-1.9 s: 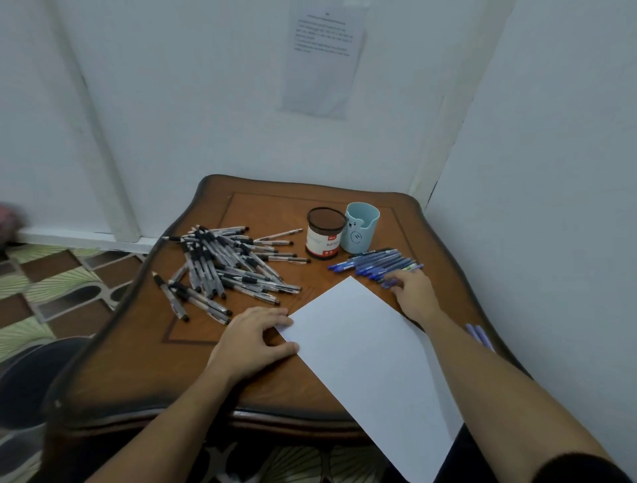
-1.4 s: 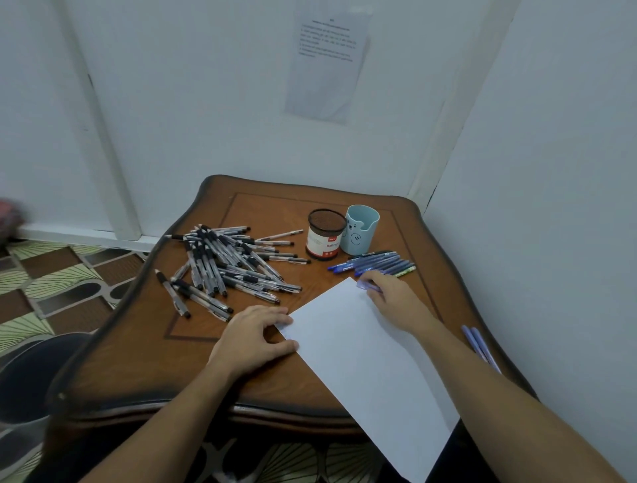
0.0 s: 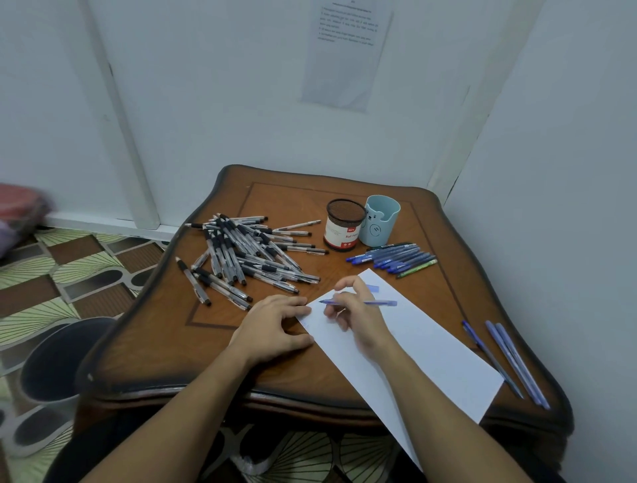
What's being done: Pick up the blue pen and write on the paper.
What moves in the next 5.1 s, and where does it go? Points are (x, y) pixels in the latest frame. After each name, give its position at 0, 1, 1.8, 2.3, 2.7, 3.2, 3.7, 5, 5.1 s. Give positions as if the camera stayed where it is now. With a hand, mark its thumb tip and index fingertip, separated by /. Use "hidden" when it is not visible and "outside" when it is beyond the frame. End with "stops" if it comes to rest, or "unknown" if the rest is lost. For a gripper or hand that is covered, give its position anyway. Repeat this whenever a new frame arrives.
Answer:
light blue stick pen: (359, 303) (334, 311) (339, 307) (340, 307) (340, 306) (345, 302) (389, 285) (358, 294) (361, 292)
light blue pen cap: (371, 289) (371, 289) (371, 289) (371, 289) (371, 289) (371, 289) (371, 289) (301, 299) (300, 298)
left hand: (316, 333)/(313, 301) (285, 320)/(306, 301) (284, 322)/(306, 301) (284, 322)/(306, 301) (284, 323)/(307, 302) (286, 323)/(307, 301) (291, 319)/(308, 302) (295, 298)/(297, 293) (293, 297)/(296, 290)
right hand: (335, 295)/(330, 293) (316, 310)/(327, 320) (317, 308)/(327, 318) (316, 309)/(327, 318) (319, 309)/(329, 318) (323, 301)/(329, 311) (369, 273)/(366, 272) (340, 289)/(338, 295) (342, 286)/(340, 293)

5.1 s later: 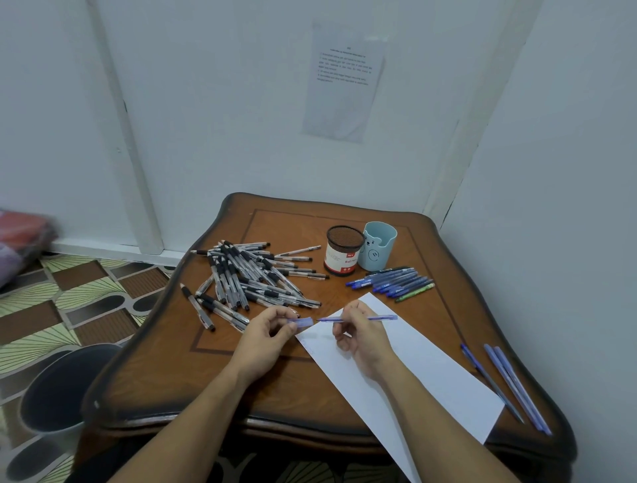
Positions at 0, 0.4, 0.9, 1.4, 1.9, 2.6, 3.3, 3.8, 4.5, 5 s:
light blue stick pen: (358, 319) (332, 317) (335, 320) (424, 314) (541, 388) (522, 382) stops
light blue pen cap: (302, 323) (303, 323) (307, 325) (396, 294) (502, 354) hidden hidden hidden hidden hidden
green pen: (415, 292) (415, 292) (415, 292) (415, 292) (415, 292) (415, 292) (383, 310) (353, 323) (340, 335) (343, 334)
left hand: (294, 322)/(298, 316) (296, 324)/(305, 317) (299, 323)/(307, 321) (315, 351)/(317, 341) (314, 354)/(313, 343) (314, 351)/(310, 341) (313, 352)/(311, 335) (309, 351)/(310, 335) (297, 347)/(310, 336) (298, 348)/(309, 337)
right hand: (342, 311)/(340, 318) (330, 310)/(318, 315) (333, 317)/(341, 306) (420, 322)/(414, 319) (528, 383)/(520, 377) (423, 312)/(408, 298) (390, 286)/(376, 279) (333, 322)/(328, 326) (319, 339)/(330, 349) (321, 338)/(332, 348)

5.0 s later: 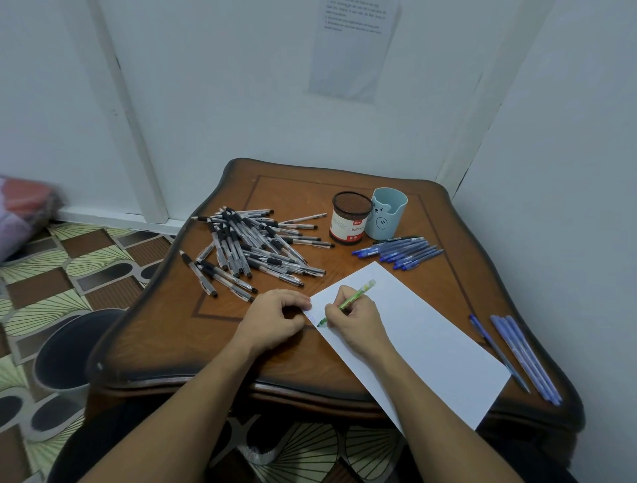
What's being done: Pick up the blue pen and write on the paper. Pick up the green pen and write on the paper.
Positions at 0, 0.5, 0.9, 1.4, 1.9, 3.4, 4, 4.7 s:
green pen: (347, 303) (348, 303) (347, 301) (347, 269) (342, 282) hidden hidden hidden
left hand: (301, 316)/(313, 304) (302, 316)/(314, 304) (304, 316)/(315, 304) (306, 315)/(314, 294) (301, 307)/(304, 280) (139, 277)/(135, 250) (326, 301)/(324, 283) (301, 310)/(318, 289)
right hand: (325, 306)/(336, 316) (327, 307)/(336, 316) (328, 300)/(335, 311) (338, 277)/(332, 279) (341, 288)/(341, 275) (168, 267)/(165, 259) (390, 273)/(382, 266) (410, 268)/(405, 270)

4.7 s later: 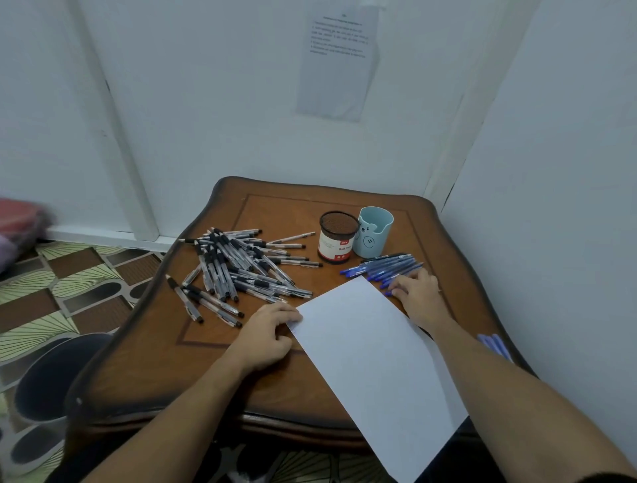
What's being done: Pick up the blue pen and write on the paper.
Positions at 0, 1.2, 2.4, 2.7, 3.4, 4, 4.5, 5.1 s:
blue retractable pen: (402, 285) (339, 311) (327, 319) (328, 318) (326, 321) (326, 320) (333, 309) (349, 304)
left hand: (287, 335)/(304, 312) (291, 342)/(291, 313) (290, 340)/(290, 322) stops
right hand: (396, 288)/(392, 289) (317, 299)/(312, 307) (301, 324)/(313, 333) (302, 321)/(313, 332) (302, 322)/(313, 333) (304, 320)/(315, 331) (333, 283)/(322, 287) (349, 289)/(341, 280)

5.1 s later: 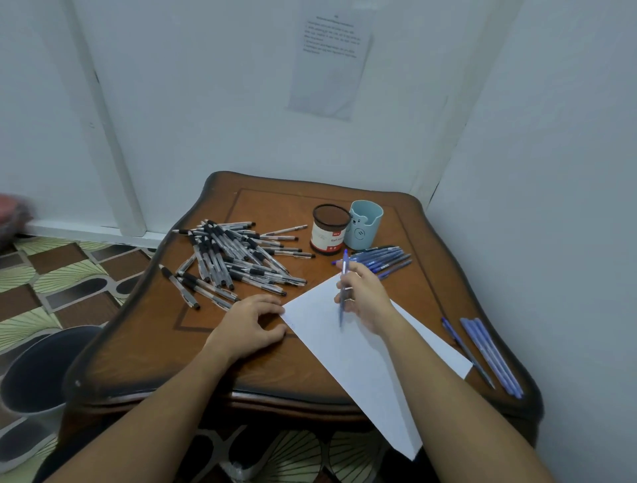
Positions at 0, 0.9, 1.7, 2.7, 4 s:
blue retractable pen: (343, 287) hidden hidden (471, 353) (471, 353)
blue retractable pen: (395, 269) (395, 269) (394, 263) (341, 292) (323, 306)
right hand: (343, 275)/(335, 267) (431, 300)/(424, 295) (381, 251)/(375, 239) (308, 283)/(312, 292) (294, 314)/(309, 323)

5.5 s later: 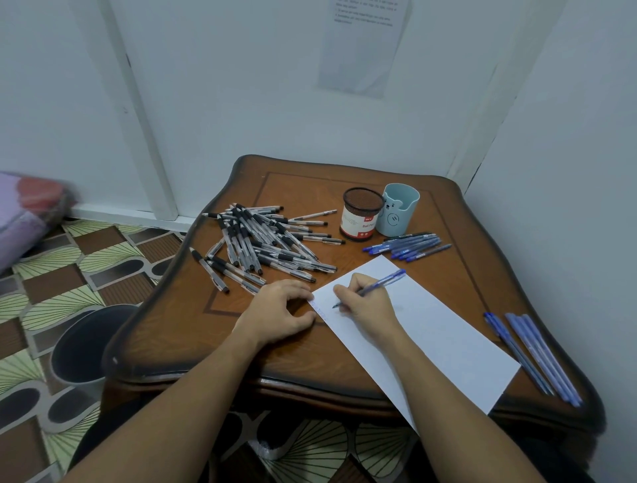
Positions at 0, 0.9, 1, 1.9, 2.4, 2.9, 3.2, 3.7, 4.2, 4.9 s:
blue retractable pen: (369, 289) (362, 286) (360, 285) (529, 348) hidden hidden hidden hidden hidden hidden
blue retractable pen: (429, 253) (429, 253) (429, 253) (429, 253) (429, 253) (430, 260) (431, 258) (412, 245) (391, 275) (360, 295)
right hand: (335, 286)/(346, 299) (352, 264)/(351, 280) (352, 264)/(342, 278) (525, 334)/(523, 335) (444, 282)/(434, 275) (419, 265)/(416, 265) (418, 257)/(415, 258) (393, 242)/(383, 236) (374, 247)/(366, 234) (322, 286)/(331, 300)

